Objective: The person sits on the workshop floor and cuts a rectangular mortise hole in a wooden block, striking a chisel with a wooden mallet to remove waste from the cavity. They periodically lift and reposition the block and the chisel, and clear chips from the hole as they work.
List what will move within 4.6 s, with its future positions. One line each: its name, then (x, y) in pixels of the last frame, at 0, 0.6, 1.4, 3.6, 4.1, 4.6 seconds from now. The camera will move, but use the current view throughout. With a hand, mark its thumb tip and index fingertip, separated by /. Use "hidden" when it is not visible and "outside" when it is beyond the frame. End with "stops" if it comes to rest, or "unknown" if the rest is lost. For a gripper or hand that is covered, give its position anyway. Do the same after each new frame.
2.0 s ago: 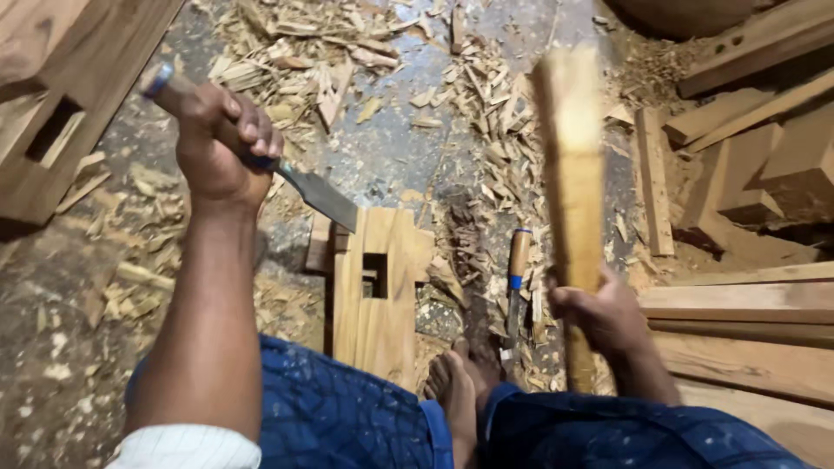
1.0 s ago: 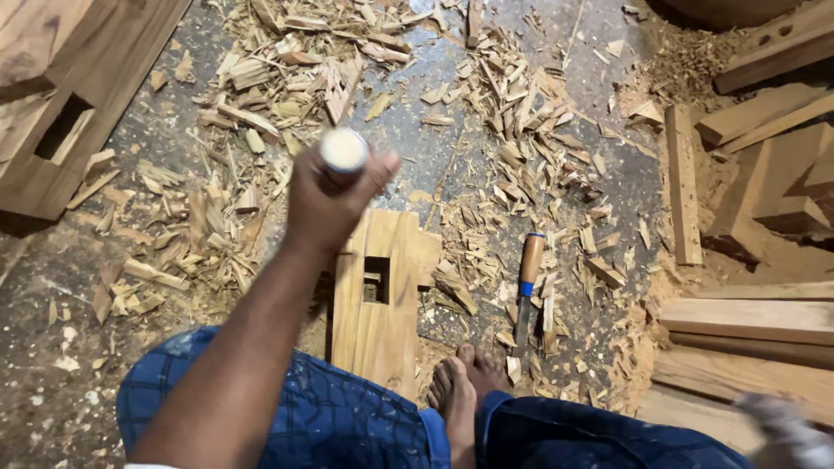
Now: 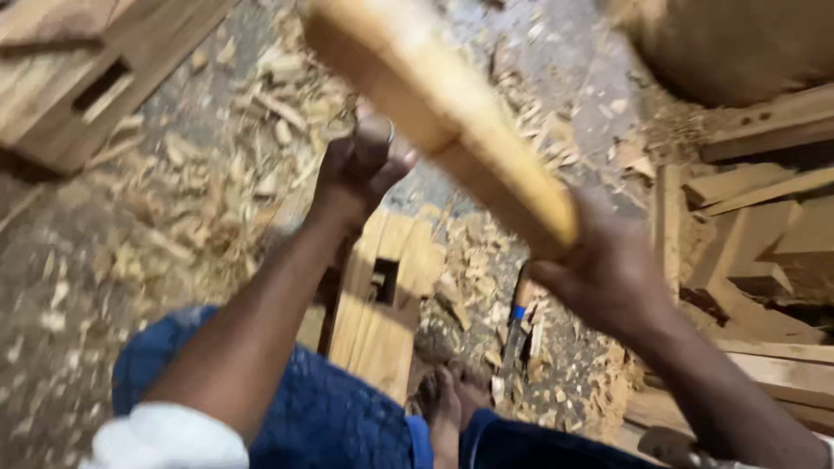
wide chisel with blue collar: (370, 146) (351, 132) (402, 155) (386, 174) (378, 168) (369, 162)
wooden club mallet: (469, 143) (488, 158) (702, 241) (484, 139) (421, 180) (568, 156)
left hand: (419, 164)/(407, 164) (369, 103)/(369, 135) (440, 173)/(426, 164) (430, 183)/(415, 182) (381, 135)/(378, 133) (416, 153)/(399, 158)
right hand: (535, 262)/(554, 194) (542, 274)/(567, 231) (636, 187)/(659, 152) (548, 263)/(564, 229) (496, 281)/(514, 247) (527, 241)/(558, 182)

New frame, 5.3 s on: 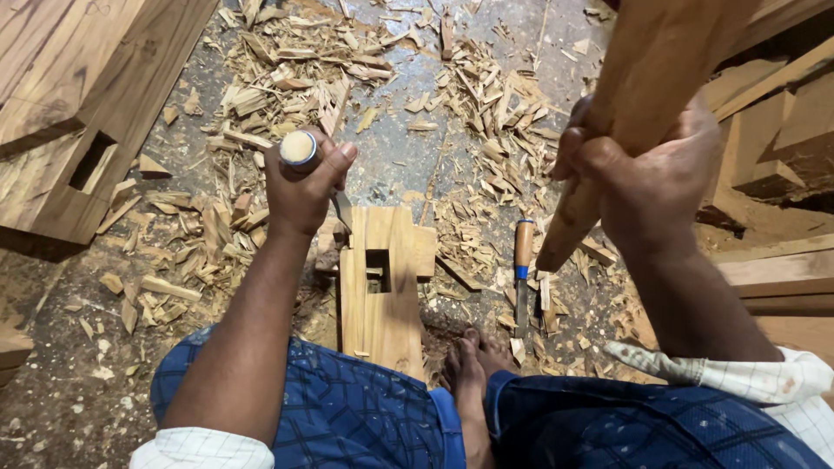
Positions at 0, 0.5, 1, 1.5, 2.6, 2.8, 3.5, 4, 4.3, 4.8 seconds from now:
wide chisel with blue collar: (313, 169) (330, 160) (341, 164) (345, 171) (312, 179) (327, 165) (310, 168) (297, 170) (303, 177) (308, 185)
wooden club mallet: (639, 98) (612, 62) (563, 95) (548, 114) (571, 137) (610, 147) (341, 148) (519, 153) (541, 147) (540, 150)
left hand: (350, 149)/(334, 157) (371, 158)/(356, 169) (375, 168)/(342, 156) (380, 176)/(359, 175) (345, 155)/(327, 163) (367, 165)/(346, 168) (383, 189)/(370, 177) (319, 145)/(307, 151) (329, 150)/(315, 157) (337, 161)/(321, 173)
right hand: (588, 143)/(608, 100) (513, 129)/(535, 100) (491, 98)/(484, 71) (475, 106)/(482, 59) (534, 162)/(560, 118) (555, 137)/(570, 103) (454, 199)/(417, 125) (503, 206)/(532, 121) (519, 188)/(565, 105) (513, 192)/(535, 115)

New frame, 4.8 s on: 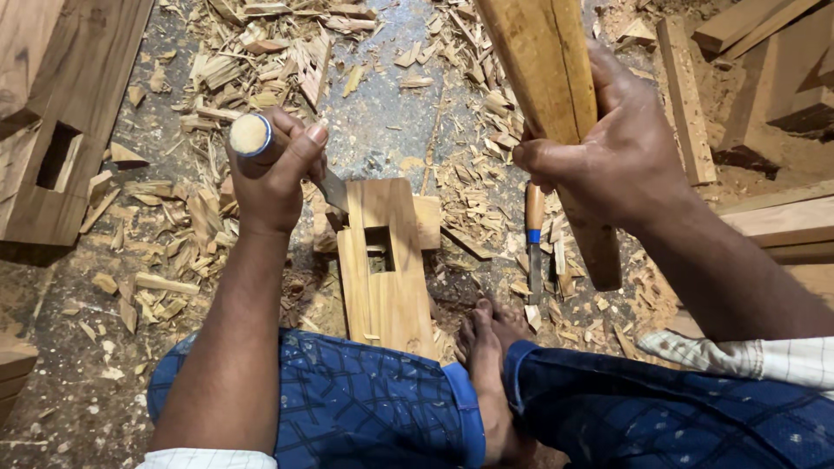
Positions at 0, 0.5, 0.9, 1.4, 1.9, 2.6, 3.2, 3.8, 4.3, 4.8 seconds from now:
wide chisel with blue collar: (289, 162) (295, 162) (299, 157) (339, 216) (325, 184) (304, 134) (314, 138) (330, 135) (341, 132) (297, 130)
wooden club mallet: (554, 98) (570, 100) (586, 99) (325, 124) (349, 132) (508, 66) (550, 48) (329, 103) (336, 65) (559, 7)
left hand: (319, 131)/(302, 146) (328, 131)/(311, 148) (336, 126)/(317, 140) (353, 133)/(341, 131) (379, 150)/(348, 124) (337, 100)/(327, 120) (356, 116)/(342, 136) (388, 138)/(373, 131) (382, 138)/(365, 128) (325, 96)/(323, 117)
right hand: (523, 152)/(545, 55) (534, 152)/(558, 45) (545, 147)/(566, 45) (482, 160)/(463, 98) (470, 160)/(406, 71) (519, 157)/outside (501, 106)/(515, 15) (490, 162)/(429, 65) (487, 159)/(427, 39) (513, 106)/outside

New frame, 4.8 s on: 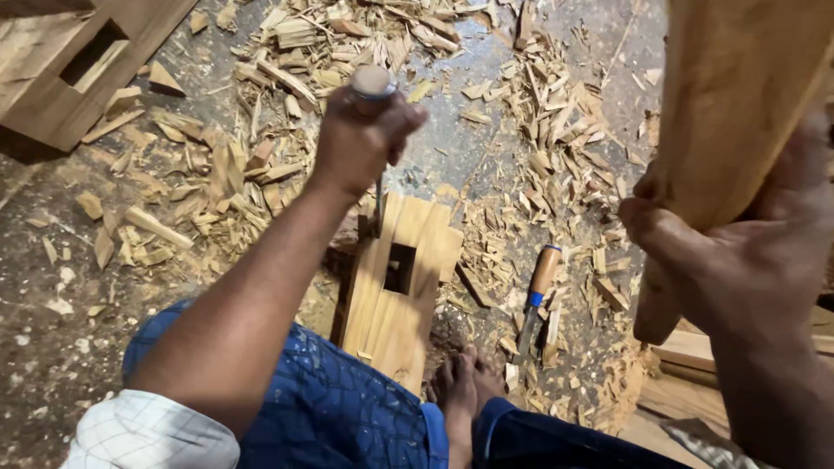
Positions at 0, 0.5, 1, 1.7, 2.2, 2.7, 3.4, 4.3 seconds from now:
wide chisel with blue collar: (375, 128) (385, 137) (395, 147) (388, 120) (413, 154) (425, 163) (398, 135) (352, 122)
wooden club mallet: (723, 130) (440, 131) (446, 121) (589, 123) (562, 117) (718, 126) (592, 124) (516, 175)
left hand: (417, 106)/(406, 124) (450, 154)/(434, 141) (450, 149)/(450, 144) (440, 130)/(426, 141) (458, 159)/(429, 164) (463, 174)/(438, 177) (437, 136)/(425, 137) (383, 94)/(374, 99)
right hand: (632, 198)/(718, 98) (562, 260)/(553, 152) (558, 237)/(553, 132) (595, 238)/(659, 94) (579, 238)/(592, 135) (573, 200)/(589, 85) (603, 256)/(658, 127) (540, 271)/(562, 188)

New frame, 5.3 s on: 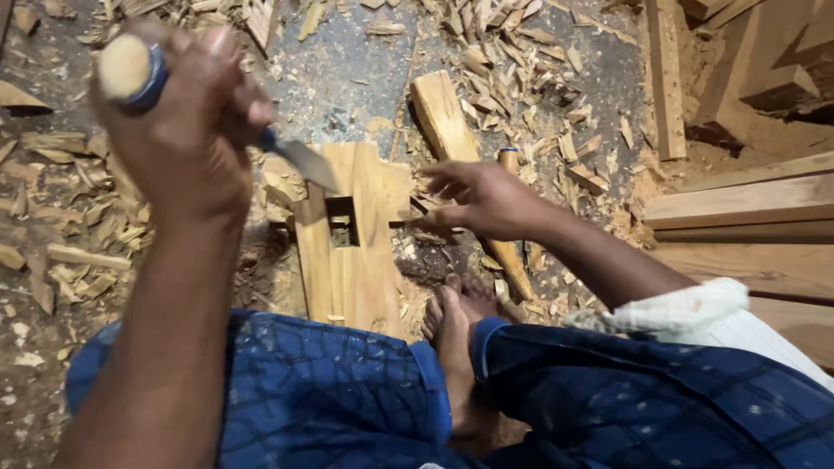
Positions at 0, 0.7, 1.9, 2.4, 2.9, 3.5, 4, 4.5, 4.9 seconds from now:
wide chisel with blue collar: (222, 117) (574, 137) (455, 150) (481, 131) (483, 140) stops
wooden block with mortise: (347, 248) (346, 240) (252, 240) (247, 276) (258, 260) (274, 248) (287, 261) (336, 223) (329, 227)
small flat wooden support board: (394, 190) (394, 190) (394, 190) (394, 190) (330, 181) (357, 135) (357, 135) (357, 135) (348, 132)
left hand: (231, 28)/(214, 41) (332, 191)/(290, 187) (297, 307)/(224, 320) (435, 323)/(404, 311) (418, 310)/(412, 307) (429, 307)/(410, 304) (315, 357)/(257, 354) (341, 184)/(235, 117) (340, 199)/(252, 136)
right hand: (420, 225)/(411, 161) (558, 218)/(574, 222) (459, 207)/(460, 206) (484, 170)/(494, 151) (362, 219)/(332, 155) (367, 277)/(359, 250) (343, 330)/(337, 332) (383, 208)/(372, 136) (361, 173)/(343, 97)

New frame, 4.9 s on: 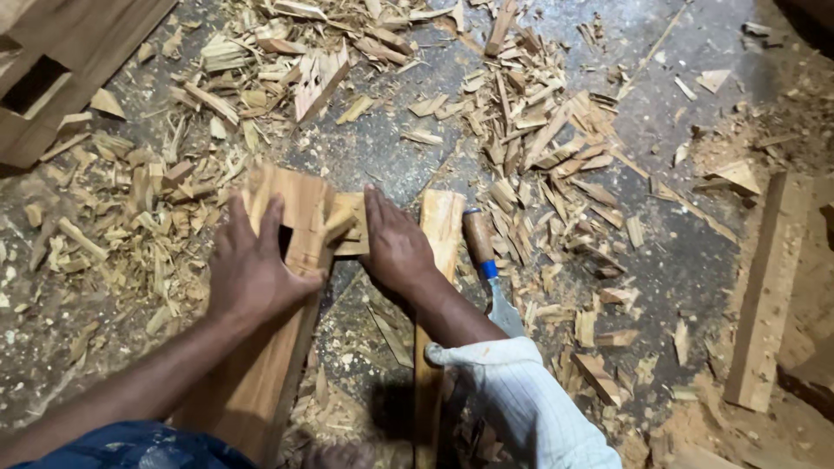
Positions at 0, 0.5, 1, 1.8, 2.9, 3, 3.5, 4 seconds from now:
wide chisel with blue collar: (493, 276) (493, 276) (503, 272) (518, 272) (439, 150) (413, 137) (427, 108) (449, 154)
wooden club mallet: (435, 293) (435, 293) (435, 293) (475, 315) (419, 331) (419, 331) (481, 298) (491, 304)
left hand: (322, 280)/(269, 195) (286, 277)/(292, 170) (323, 265)/(321, 162) (303, 200)/(312, 167) (420, 90)/(444, 113) (420, 106)/(437, 83) (403, 158)/(403, 140) (405, 196)/(425, 165)
right hand: (363, 261)/(373, 187) (346, 259)/(363, 220) (488, 311)/(524, 288) (527, 452)/(554, 438) (426, 281)/(450, 241) (426, 294)/(453, 250) (476, 390)/(522, 353) (492, 385)/(520, 369)

